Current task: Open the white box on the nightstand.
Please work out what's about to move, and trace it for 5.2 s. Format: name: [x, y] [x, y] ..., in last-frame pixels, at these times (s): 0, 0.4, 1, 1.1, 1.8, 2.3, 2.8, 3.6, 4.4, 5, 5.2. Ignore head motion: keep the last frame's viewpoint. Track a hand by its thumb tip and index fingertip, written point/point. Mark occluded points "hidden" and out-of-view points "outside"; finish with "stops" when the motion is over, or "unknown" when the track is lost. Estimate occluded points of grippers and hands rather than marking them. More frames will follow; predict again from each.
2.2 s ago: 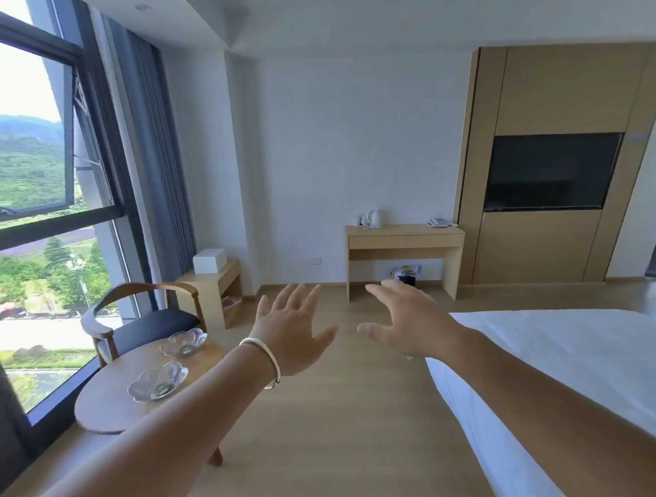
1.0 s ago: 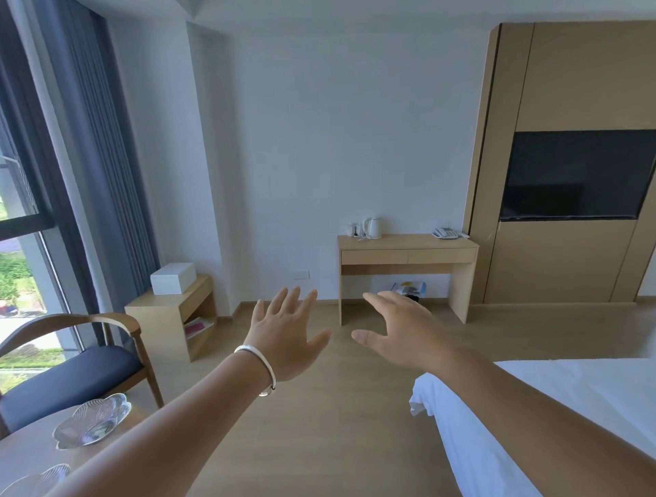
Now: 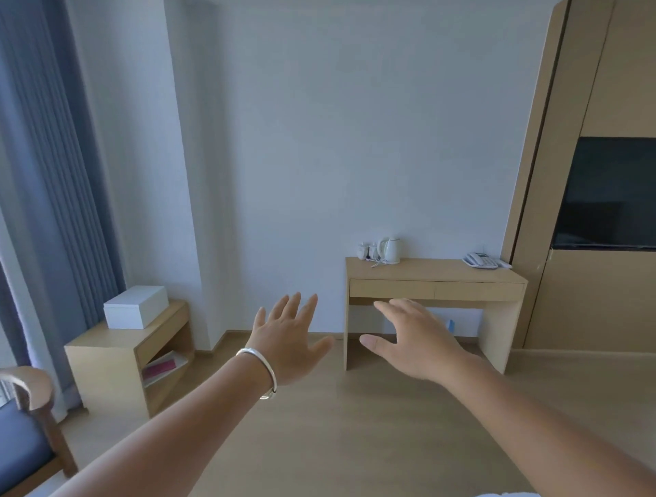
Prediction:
left hand: [328, 334]/[314, 289] [360, 273]/[344, 248] [328, 235]/[318, 220] [319, 232]/[309, 218] [253, 232]/[238, 226] [217, 240]/[201, 235] [173, 246]/[156, 244] [143, 268]/[126, 271] [134, 296]/[125, 303] [132, 290]/[128, 293] [131, 285]/[127, 290]
right hand: [362, 333]/[376, 297] [379, 265]/[385, 250] [339, 231]/[344, 222] [329, 227]/[333, 220] [265, 227]/[262, 218] [227, 234]/[220, 228] [182, 239]/[175, 234] [147, 263]/[141, 263] [146, 284]/[148, 284] [145, 281]/[149, 282] [144, 277]/[148, 279]

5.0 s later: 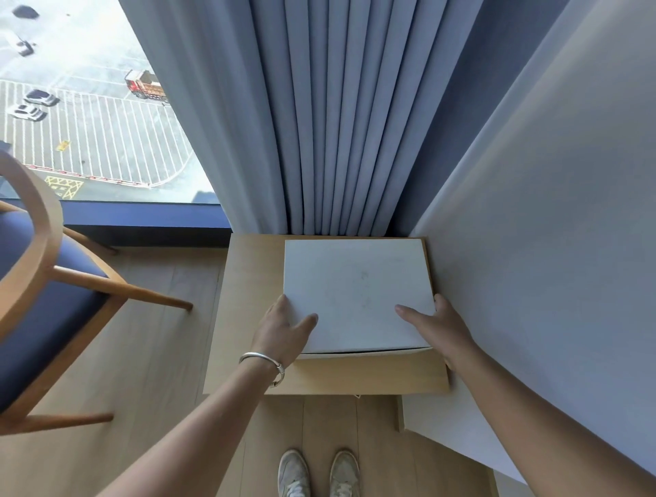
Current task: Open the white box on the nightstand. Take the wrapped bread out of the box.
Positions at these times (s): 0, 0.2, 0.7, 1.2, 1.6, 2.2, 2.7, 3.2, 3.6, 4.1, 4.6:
white box lid: [358, 294] [359, 292] [335, 286] [141, 325] [180, 340] [213, 324] [233, 310] stops
wrapped pale yellow bread: hidden hidden hidden [341, 316] [341, 316] [341, 316] [341, 316] [341, 316] [341, 316] [350, 319] [328, 317]
wrapped golden bread with brown label: hidden hidden hidden hidden hidden hidden [376, 323] [376, 323] [376, 323] [383, 320] [379, 304]
left hand: [313, 313]/[302, 305] [312, 310]/[300, 303] [275, 322]/[259, 313] [115, 399]/[112, 393] [176, 397]/[174, 397] [230, 363]/[205, 381] [250, 354]/[199, 341] [338, 329]/[324, 286] [354, 326]/[347, 288] [351, 325]/[356, 301] [337, 337]/[334, 303]
right hand: [396, 304]/[426, 295] [400, 301]/[427, 292] [391, 292]/[411, 279] [198, 292]/[225, 257] [212, 303]/[222, 254] [231, 307]/[241, 259] [251, 315]/[257, 267] [357, 330]/[374, 290] [364, 329]/[378, 291] [383, 328]/[381, 302] [374, 313]/[375, 280]

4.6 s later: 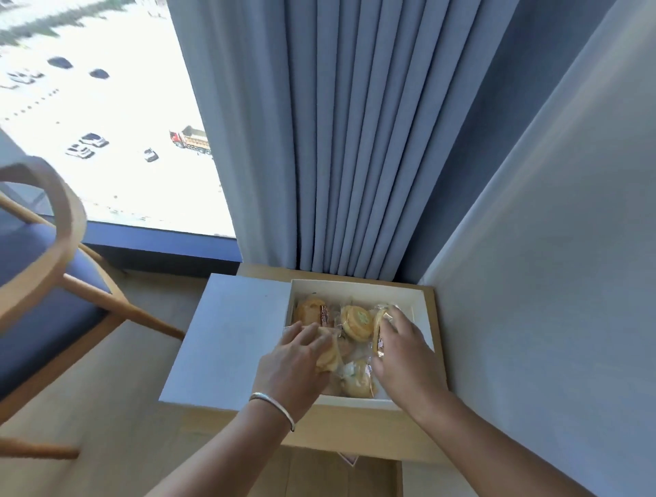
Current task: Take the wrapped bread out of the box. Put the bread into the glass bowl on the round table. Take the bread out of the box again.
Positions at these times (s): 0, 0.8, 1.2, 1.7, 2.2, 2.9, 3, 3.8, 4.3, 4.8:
wrapped pale yellow bread: [326, 350] outside hidden hidden hidden outside outside outside hidden hidden
wrapped golden bread with brown label: [381, 338] outside hidden hidden hidden outside outside outside hidden hidden
right hand: [376, 350]/[379, 314] outside unknown

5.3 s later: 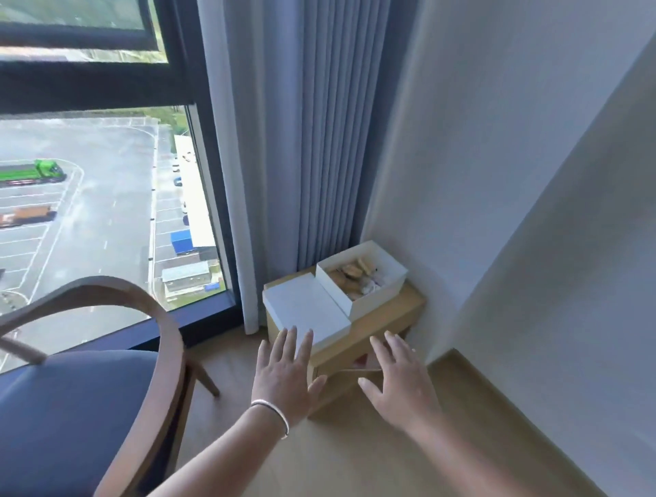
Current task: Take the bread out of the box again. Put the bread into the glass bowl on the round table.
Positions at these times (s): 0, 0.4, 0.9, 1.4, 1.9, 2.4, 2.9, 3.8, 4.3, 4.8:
wrapped golden bread with brown label: hidden [332, 279] [332, 279] [332, 279] [330, 278] [334, 274] [342, 260] [234, 438] outside hidden
wrapped pale yellow bread: [366, 265] [366, 265] [366, 265] [366, 265] [362, 266] [364, 261] [362, 250] [259, 356] outside hidden
left hand: [325, 370]/[308, 325] [362, 307]/[347, 277] [361, 270]/[348, 252] [350, 268]/[336, 254] [341, 274]/[333, 261] [345, 272]/[335, 259] [353, 262]/[340, 242] [284, 441]/[221, 444] outside unknown
right hand: [360, 374]/[374, 333] [394, 303]/[403, 278] [380, 263]/[383, 247] [366, 263]/[364, 249] [362, 272]/[357, 253] [368, 266]/[358, 252] [370, 255]/[357, 239] [273, 367]/[234, 345] outside unknown

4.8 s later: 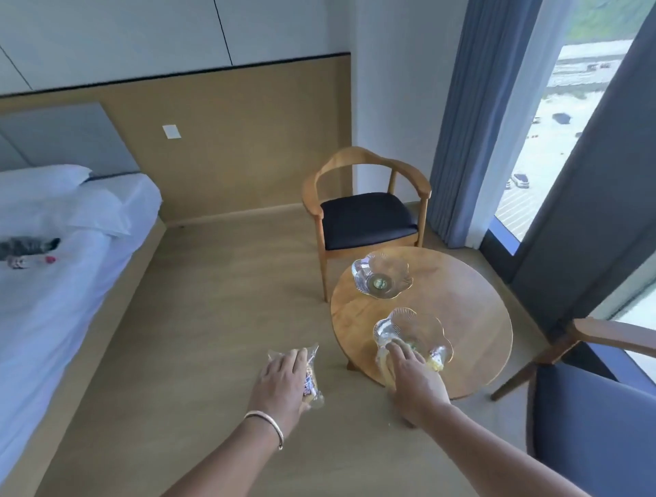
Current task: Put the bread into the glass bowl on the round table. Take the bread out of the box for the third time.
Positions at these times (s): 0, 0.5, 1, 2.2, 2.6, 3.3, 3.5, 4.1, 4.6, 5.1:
wrapped golden bread with brown label: [305, 378] [323, 287] [345, 268] [373, 283] [364, 273] stops
wrapped pale yellow bread: [386, 364] [380, 291] [373, 275] [381, 282] [388, 287] stops
left hand: [316, 401]/[305, 346] [323, 300]/[329, 260] [338, 268]/[356, 248] [369, 280]/[383, 267] [387, 274]/[405, 260] [476, 439]/[537, 425] outside unknown
right hand: [398, 383]/[387, 341] [387, 305]/[380, 277] [378, 284]/[374, 262] [381, 287]/[387, 271] [397, 284]/[418, 276] outside outside unknown

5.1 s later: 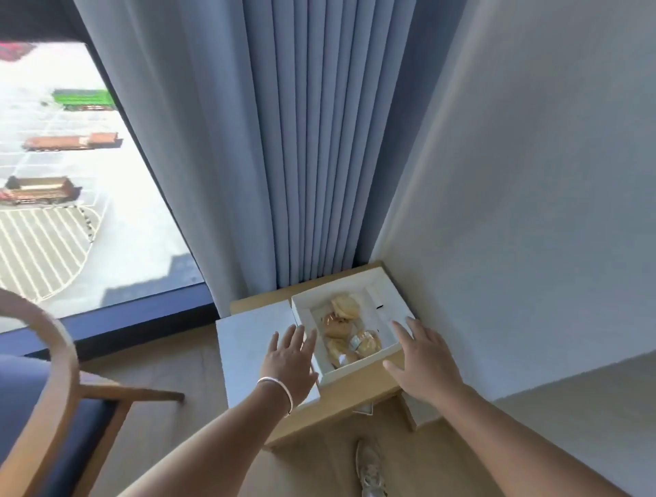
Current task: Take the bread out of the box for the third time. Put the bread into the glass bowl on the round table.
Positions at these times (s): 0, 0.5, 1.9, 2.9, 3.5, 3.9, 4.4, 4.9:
pair of wrapped golden brown breads: [337, 337] [337, 337] [308, 326] hidden hidden hidden hidden hidden
pair of wrapped pale yellow breads: [346, 307] [346, 307] [330, 307] outside hidden hidden hidden hidden
left hand: [319, 366]/[313, 323] [331, 339]/[340, 315] [298, 337]/[298, 309] unknown
right hand: [383, 356]/[394, 315] [362, 327]/[361, 301] [330, 297]/[324, 299] outside unknown

